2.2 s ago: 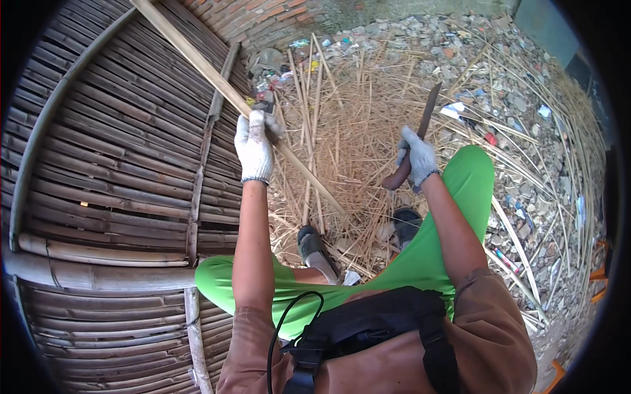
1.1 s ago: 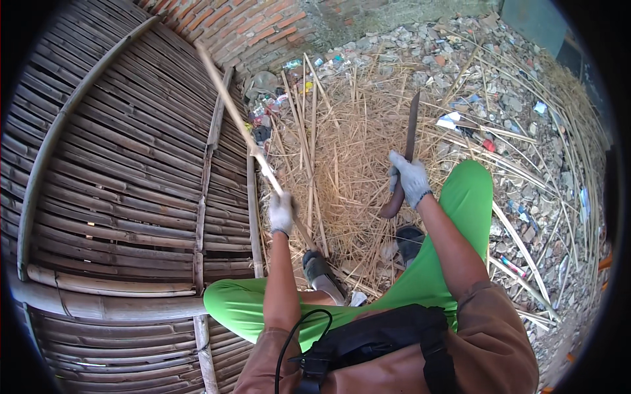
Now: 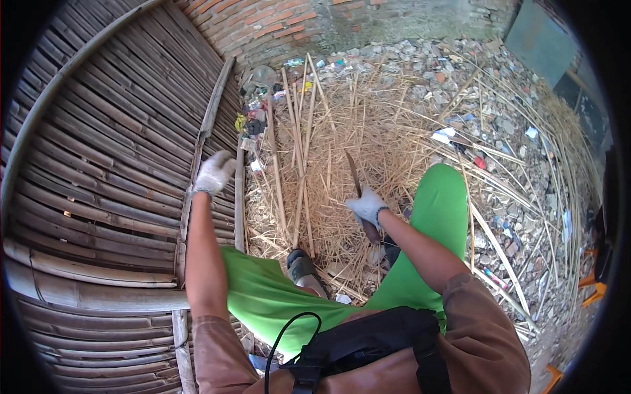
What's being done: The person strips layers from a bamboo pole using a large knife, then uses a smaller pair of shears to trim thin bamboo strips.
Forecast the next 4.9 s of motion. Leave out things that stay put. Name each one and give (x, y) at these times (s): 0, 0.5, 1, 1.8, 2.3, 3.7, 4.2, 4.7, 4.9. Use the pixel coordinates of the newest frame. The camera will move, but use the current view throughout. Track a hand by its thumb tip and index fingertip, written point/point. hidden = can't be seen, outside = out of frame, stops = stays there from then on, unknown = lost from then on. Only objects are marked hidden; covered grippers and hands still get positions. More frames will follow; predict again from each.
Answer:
large knife: (361, 197) (356, 226) (356, 214) (355, 195) stops
thin bamboo strip: (498, 289) (498, 289) (498, 289) (498, 289) (498, 269) (486, 264) (467, 264) (485, 267) (485, 267)
left hand: (243, 162)/(238, 157) (228, 151)/(229, 144) (220, 160)/(222, 158) (229, 165)/(229, 164) (221, 176)/(219, 175) (210, 185)/(210, 184) stops
right hand: (354, 202)/(361, 200) (333, 201)/(336, 196) (473, 234)/(477, 236) (476, 251)/(475, 249) (494, 253)/(497, 250) (488, 271)/(494, 262) (469, 275)/(470, 272) (468, 271)/(466, 276) (465, 269)/(461, 274)

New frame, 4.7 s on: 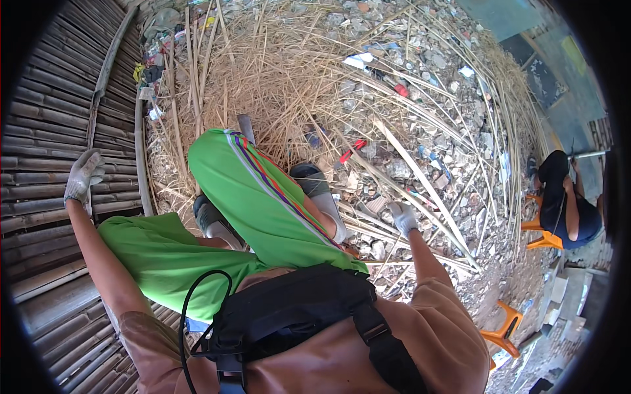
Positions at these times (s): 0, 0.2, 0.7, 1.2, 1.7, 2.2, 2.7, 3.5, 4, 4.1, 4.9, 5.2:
large knife: (246, 128) (246, 128) (246, 128) (246, 128) (246, 128) (260, 161) (277, 149) (234, 135) (224, 160) (232, 161) (195, 158) (245, 160)
thin bamboo strip: (410, 200) (410, 200) (382, 179) (165, 66) (87, 144) (72, 173) (62, 158) (102, 139) (107, 135) (114, 138) (114, 137) (112, 133)
left hand: (97, 153)/(98, 150) (96, 153)/(98, 150) (118, 140)/(120, 136) (107, 63)/(129, 44) (37, 161)/(40, 159) (42, 164)/(45, 159) (42, 143)/(46, 135) (66, 129)/(75, 115) (69, 127)/(76, 113) (70, 126)/(74, 117) (56, 146)/(74, 129) (55, 142)/(75, 132)
right hand: (391, 204)/(389, 208) (387, 201)/(383, 206) (374, 187)/(373, 185) (236, 71)/(239, 64) (227, 138)/(239, 118) (262, 184)/(274, 168) (260, 146)/(264, 144) (234, 156)/(243, 159) (225, 175)/(235, 177) (232, 177)/(243, 181) (208, 182)/(217, 183) (238, 175)/(246, 182)

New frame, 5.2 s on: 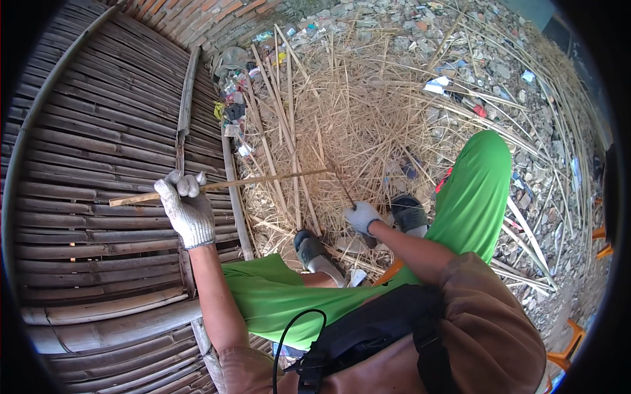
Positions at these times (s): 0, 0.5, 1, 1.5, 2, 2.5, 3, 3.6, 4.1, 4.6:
large knife: (348, 197) (344, 201) (337, 202) (351, 195) (350, 197) (310, 213) (329, 212) (286, 216) (337, 213) (292, 215)
thin bamboo strip: (229, 184) (227, 184) (228, 184) (214, 199) (213, 197) (213, 196) (214, 204) (214, 202) (211, 203) (209, 195)
left hand: (152, 187)/(175, 178) (153, 181)/(172, 179) (151, 184)/(170, 180) (115, 208)/(130, 197) (139, 195)/(155, 184) (152, 187)/(160, 173) (146, 198)/(152, 189) (153, 190)/(161, 185) (131, 220)/(151, 188) (145, 201)/(158, 188)
right hand: (341, 211)/(349, 217) (337, 215)/(344, 220) (335, 215)/(341, 217) (351, 211)/(359, 213) (353, 210)/(361, 211) (316, 229)/(325, 229) (329, 227)/(337, 228) (301, 236)/(307, 236) (338, 227)/(346, 230) (307, 232)/(314, 233)

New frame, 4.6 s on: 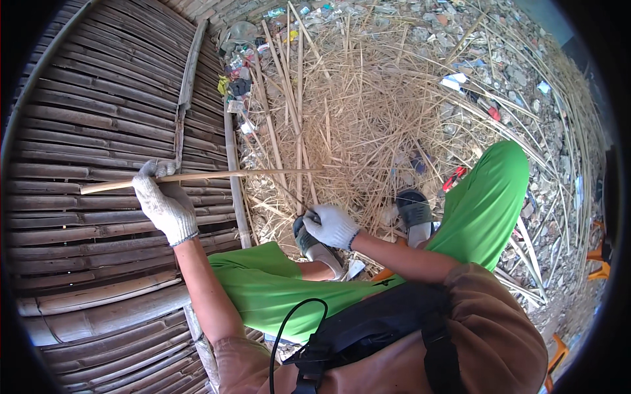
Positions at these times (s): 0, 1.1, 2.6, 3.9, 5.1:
large knife: (296, 200) (351, 198) (337, 197) (326, 204) (328, 211)
thin bamboo strip: (209, 174) (210, 175) (213, 151) (235, 140) (249, 149)
left hand: (138, 179)/(154, 165) (150, 173)/(147, 161) (180, 135)/(187, 122) (223, 137)/(230, 123) (234, 140)/(239, 127)
right hand: (310, 220)/(317, 220) (350, 214)/(359, 214) (327, 210)/(323, 198) (324, 219)/(320, 222) (335, 222)/(317, 245)

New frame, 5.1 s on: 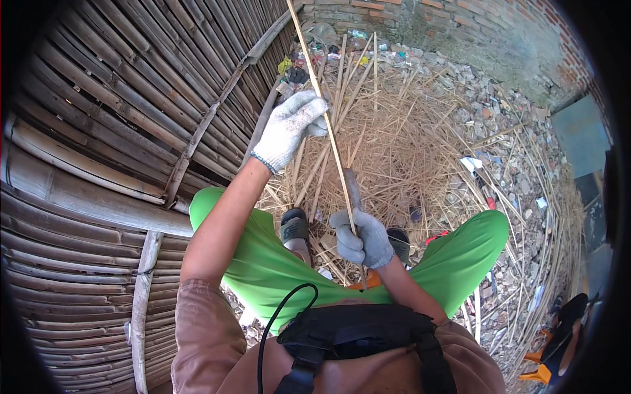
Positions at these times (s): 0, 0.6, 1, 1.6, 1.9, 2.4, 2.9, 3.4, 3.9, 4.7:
large knife: (356, 200) (355, 207) (355, 209) (354, 202) (343, 188) (366, 210) (347, 219) (350, 226) (352, 222) (353, 222)
thin bamboo strip: (325, 118) (274, 111) (285, 101) (288, 119) (302, 114) (302, 102) (289, 109) (282, 121) (291, 116) (283, 123)
left hand: (319, 105)/(323, 99) (268, 75)/(276, 68) (273, 66)/(277, 58) (269, 73)/(278, 73) (289, 73)/(298, 74) (294, 42)/(296, 37) (280, 49)/(282, 42) (245, 51)/(253, 44) (258, 48)/(267, 42) (176, 62)/(200, 41)
right hand: (356, 212)/(333, 224) (353, 232)/(360, 229) (357, 238)/(366, 230) (347, 217)/(350, 219) (335, 206)/(339, 206) (356, 225)/(355, 233) (338, 235)/(340, 243) (341, 237)/(341, 243) (342, 236)/(343, 245) (343, 232)/(342, 238)

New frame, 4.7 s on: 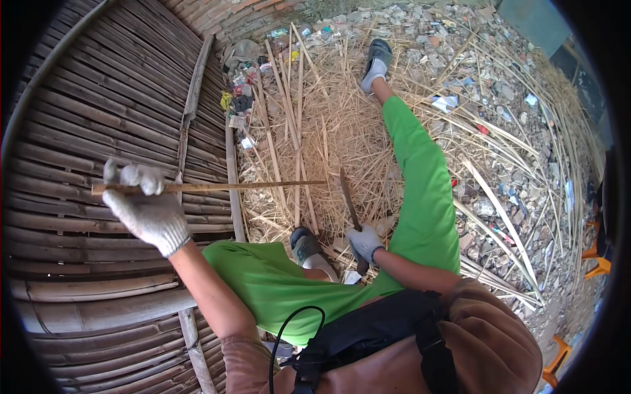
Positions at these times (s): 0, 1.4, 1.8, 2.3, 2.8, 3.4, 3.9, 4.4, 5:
large knife: (354, 217) (338, 206) (299, 215) (255, 196) (273, 207) (285, 208) (274, 207) (265, 208) (302, 215)
thin bamboo strip: (217, 186) (217, 175) (219, 180) (217, 172) (214, 174) (201, 188) (213, 196) (214, 195) (208, 193)
left hand: (102, 197)/(110, 164) (101, 184)/(124, 155) (101, 186)/(120, 173) (107, 174)/(124, 153) (109, 181)/(126, 163) (107, 191)/(125, 176) (105, 201)/(120, 189) stops
right hand: (349, 231)/(351, 237) (334, 221)/(340, 223) (307, 225)/(314, 224) (287, 224)/(293, 220) (284, 224)/(290, 221) (297, 224)/(305, 220) (300, 228)/(307, 225) (299, 233)/(305, 228) (312, 224)/(319, 223)

